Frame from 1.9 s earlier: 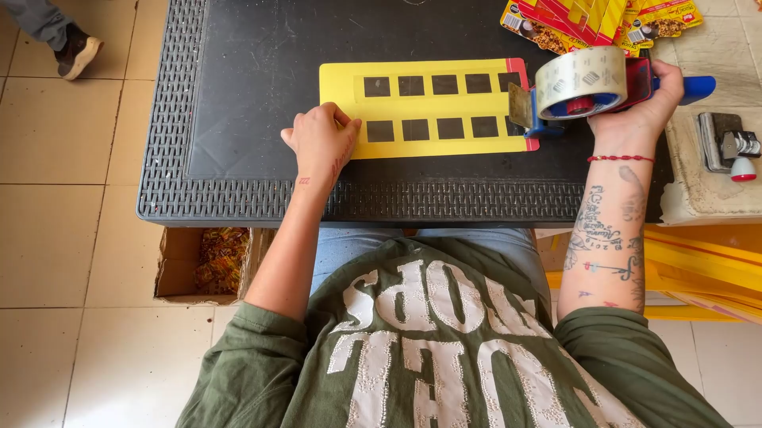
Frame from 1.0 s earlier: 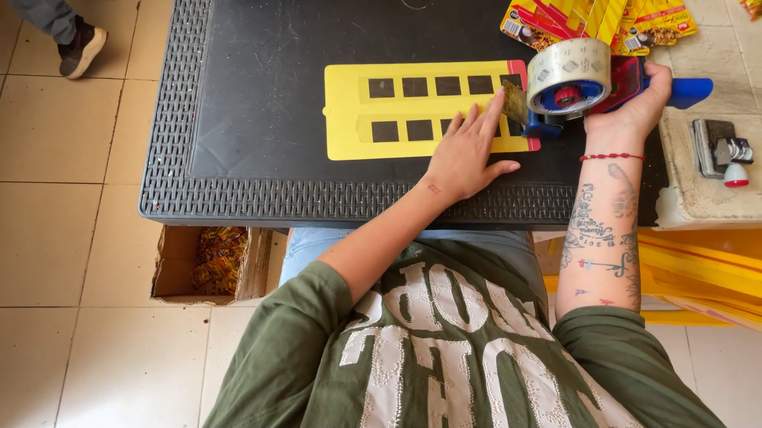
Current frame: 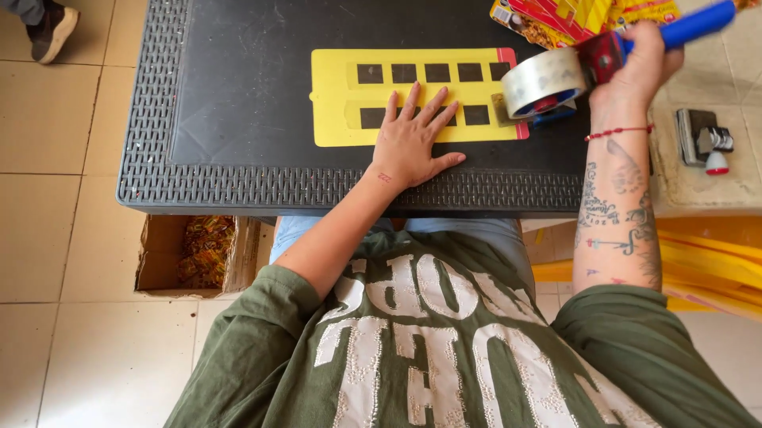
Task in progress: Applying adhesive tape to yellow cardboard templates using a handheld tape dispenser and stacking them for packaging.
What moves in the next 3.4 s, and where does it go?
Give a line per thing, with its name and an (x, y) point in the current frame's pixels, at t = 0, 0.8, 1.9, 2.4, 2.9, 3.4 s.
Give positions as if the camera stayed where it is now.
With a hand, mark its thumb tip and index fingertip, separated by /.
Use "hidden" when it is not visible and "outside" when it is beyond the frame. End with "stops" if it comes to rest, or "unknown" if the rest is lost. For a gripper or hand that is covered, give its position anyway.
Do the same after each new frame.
blue and red tape dispenser: (577, 74) (605, 135) (625, 120) stops
yellow cardboard template: (419, 96) (420, 98) (419, 136) (461, 89) (557, 194) (542, 227)
left hand: (467, 157)/(458, 101) (420, 64)/(380, 35) (414, 96)/(387, 83) (550, 63)/outside (580, 131)/(537, 123) (556, 172)/(524, 174)
right hand: (631, 33)/(657, 29) (584, 94)/(606, 88) (509, 73)/(518, 70) outside (595, 122)/(677, 105) (570, 185)/(586, 188)

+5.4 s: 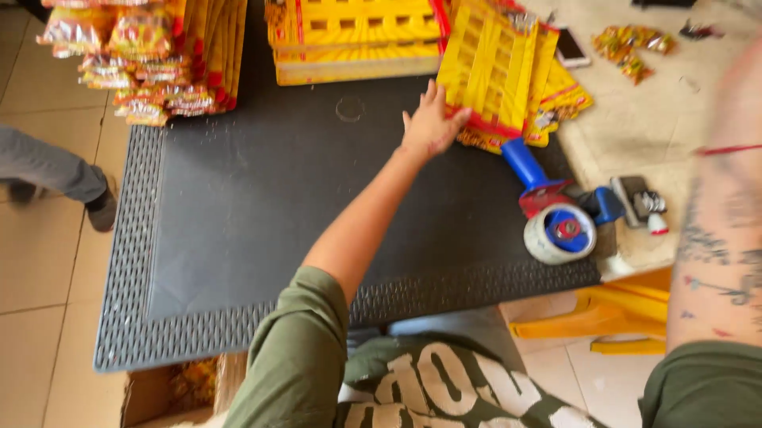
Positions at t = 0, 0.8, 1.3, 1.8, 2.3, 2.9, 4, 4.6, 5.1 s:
blue and red tape dispenser: (557, 210) (557, 210) (557, 210) (557, 210) (557, 210) (557, 210) (557, 210) (533, 198) (590, 198)
stack of yellow cardboard templates: (363, 21) (359, 20) (359, 12) (369, 1) (393, 152) (360, 187) (203, 165) stops
yellow cardboard template: hidden hidden hidden hidden hidden hidden (223, 144) (391, 222) (405, 223)
left hand: (471, 109)/(444, 85) (283, 26)/(264, 33) (290, 17)/(287, 23) (274, 52)/(233, 41) (303, 162)/(266, 125) (286, 182)/(216, 144) (175, 214)/(125, 179) (432, 325)/(429, 265) (445, 275)/(431, 222)
right hand: outside/(715, 3) (461, 26)/(468, 26) (445, 27)/(446, 25) (480, 21)/outside (479, 187)/(510, 154) (461, 193)/(463, 167) (305, 181)/(304, 161) (508, 147)/(533, 135) (658, 134)/(640, 123)

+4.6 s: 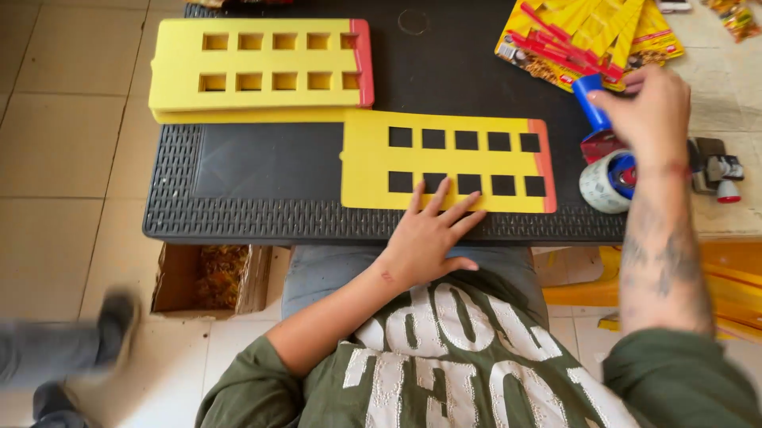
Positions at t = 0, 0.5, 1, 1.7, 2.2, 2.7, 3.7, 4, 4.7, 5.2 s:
blue and red tape dispenser: (607, 155) (686, 156) (645, 182) (639, 186) (661, 134) (663, 159) (617, 119) (611, 119) (613, 117) (634, 120)
yellow cardboard template: (448, 162) (468, 162) stops
left hand: (479, 270)/(485, 209) (512, 216)/(501, 161) (524, 199)/(530, 162) (502, 173)/(500, 172) (408, 122)/(406, 124) (401, 125)/(402, 125) (401, 123)/(394, 127) (403, 122)/(394, 126) (415, 147)/(445, 127) (420, 147)/(442, 126)
right hand: (592, 94)/(624, 83) outside (689, 138)/(677, 122) (693, 151)/(676, 140) (706, 134)/(684, 105) (725, 155)/(699, 120) (676, 109)/(650, 94) (672, 111)/(644, 95) (669, 113)/(642, 99) (717, 101)/(707, 109)

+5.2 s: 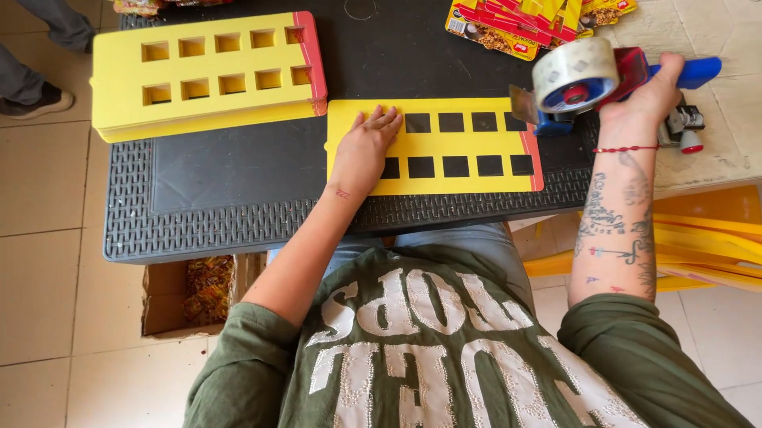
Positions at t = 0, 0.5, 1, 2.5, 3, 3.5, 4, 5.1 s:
blue and red tape dispenser: (589, 83) (569, 94) (632, 119) (622, 210) (618, 208) (642, 147) (612, 145) (589, 133)
left hand: (381, 137)/(401, 113) (387, 137)/(401, 115) (375, 141)/(401, 115) (467, 162)/(513, 175) (481, 173)/(491, 174) (379, 162)/(376, 170) (345, 157)/(343, 164) (393, 184)/(412, 151)
right hand: (666, 53)/(658, 62) (602, 34)/(627, 15) (680, 52)/(695, 35) (661, 186)/(635, 169) (669, 186)/(639, 159) (691, 148)/(667, 120) (673, 134)/(656, 118) (653, 116)/(640, 113)

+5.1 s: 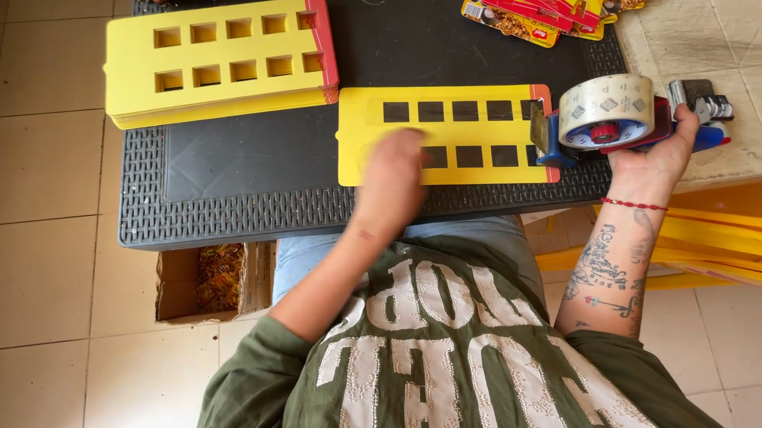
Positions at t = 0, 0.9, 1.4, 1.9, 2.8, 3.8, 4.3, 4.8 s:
blue and red tape dispenser: (610, 121) (622, 126) (623, 122) (629, 121) (691, 136) (652, 122) stops
yellow cardboard template: (448, 134) (444, 137) (443, 136) (443, 137) (444, 137) (437, 111) (427, 164) hidden
left hand: (405, 171)/(425, 137) (442, 206)/(424, 139) (442, 205)/(423, 139) (442, 205)/(423, 139) (440, 207)/(422, 139) (387, 140)/(373, 121) (365, 199)/(348, 183) (315, 111)/(304, 62)
right hand: (679, 104)/(665, 100) (686, 99)/(679, 106) (684, 93)/(681, 99) (678, 88)/(676, 94) (693, 90)/(726, 59) (603, 91)/(628, 49) (544, 142)/(535, 140) outside

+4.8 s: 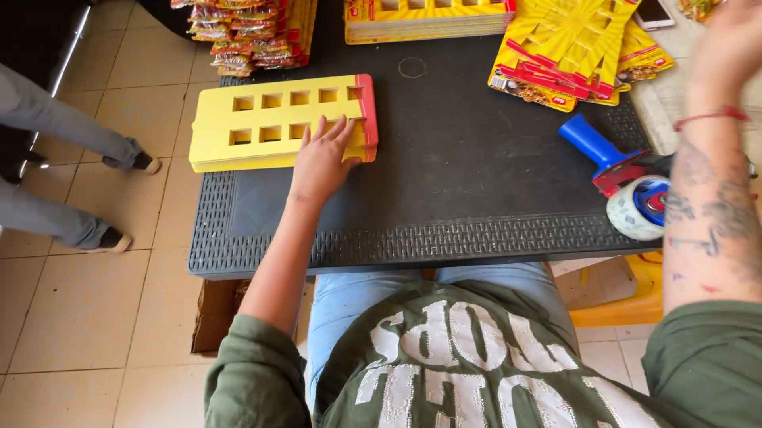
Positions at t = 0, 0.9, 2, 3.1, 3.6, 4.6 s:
blue and red tape dispenser: (629, 184) (624, 187) (631, 186) (617, 132) (599, 134) (591, 136)
yellow cardboard template: (283, 117) (284, 117) (442, 180) (453, 183) stops
left hand: (359, 160)/(353, 121) (342, 153)/(339, 125) (534, 194)/(537, 196) (384, 145)/(373, 113) (388, 155)/(370, 113) (389, 153)/(374, 130)
right hand: outside/(741, 3) (596, 158)/(604, 153) (688, 163)/(670, 147) (677, 136)/(645, 108) (658, 132)/(634, 117) (652, 134)/(634, 118)

